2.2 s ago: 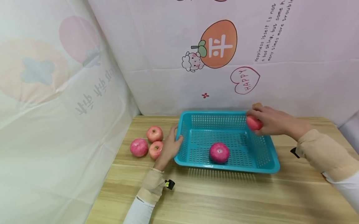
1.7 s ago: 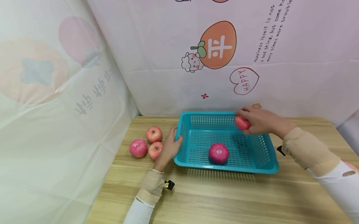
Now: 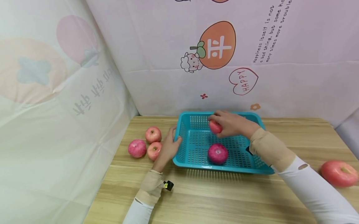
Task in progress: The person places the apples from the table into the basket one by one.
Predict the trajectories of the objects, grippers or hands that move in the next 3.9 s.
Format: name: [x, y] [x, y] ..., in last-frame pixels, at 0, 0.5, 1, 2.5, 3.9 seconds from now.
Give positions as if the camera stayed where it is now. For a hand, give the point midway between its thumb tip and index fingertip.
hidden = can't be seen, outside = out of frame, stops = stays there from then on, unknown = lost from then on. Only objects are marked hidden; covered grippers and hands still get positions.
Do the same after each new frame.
small red apple: [216, 126] [209, 131] [203, 138] [195, 151] [195, 154]
right hand: [216, 129] [209, 135] [203, 141] [196, 154] [195, 155]

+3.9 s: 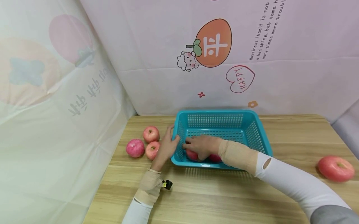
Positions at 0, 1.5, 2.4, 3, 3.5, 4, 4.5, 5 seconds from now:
right hand: [194, 154] [207, 139] [227, 134] [241, 132] [248, 130] [256, 128] [267, 129] [278, 133]

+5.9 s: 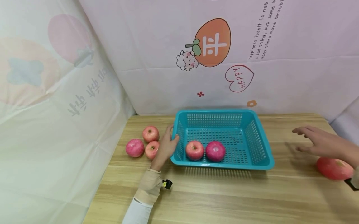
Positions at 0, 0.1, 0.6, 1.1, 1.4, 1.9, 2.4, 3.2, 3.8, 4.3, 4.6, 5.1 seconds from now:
large red apple: [335, 168] [335, 168] [335, 168] [335, 168] [335, 168] [335, 168] [330, 166] [327, 165] [322, 161] [319, 158] [317, 155] [312, 152]
right hand: [297, 140] [301, 142] [310, 147] [320, 155] [323, 160] [325, 164] [327, 165] [324, 164] [321, 162] [317, 158] [316, 156] [312, 153]

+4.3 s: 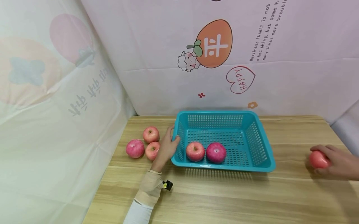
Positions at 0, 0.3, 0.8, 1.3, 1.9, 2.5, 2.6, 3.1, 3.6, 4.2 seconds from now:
large red apple: [321, 161] [319, 158] [314, 154] [308, 151] [303, 149] [298, 146] [297, 145] [292, 143] [287, 141] [279, 139]
right hand: [319, 161] [317, 159] [313, 156] [305, 154] [300, 151] [295, 149] [294, 148] [289, 145] [283, 143] [276, 141]

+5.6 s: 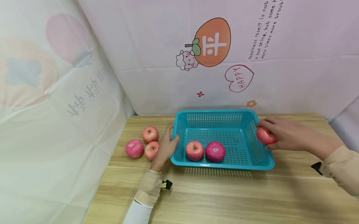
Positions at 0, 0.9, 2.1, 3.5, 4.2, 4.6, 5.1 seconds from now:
large red apple: [268, 135] [256, 138] [248, 147] [243, 151] [240, 152] stops
right hand: [264, 137] [253, 143] [247, 153] [242, 156] [239, 156] stops

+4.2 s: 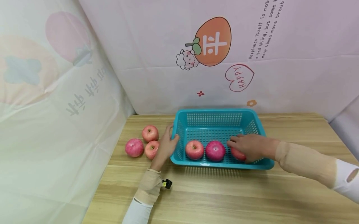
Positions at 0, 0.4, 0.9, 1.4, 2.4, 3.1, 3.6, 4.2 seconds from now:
right hand: [239, 155] [238, 156] [237, 155] [236, 155] [237, 153] [243, 145] [248, 142] [253, 139]

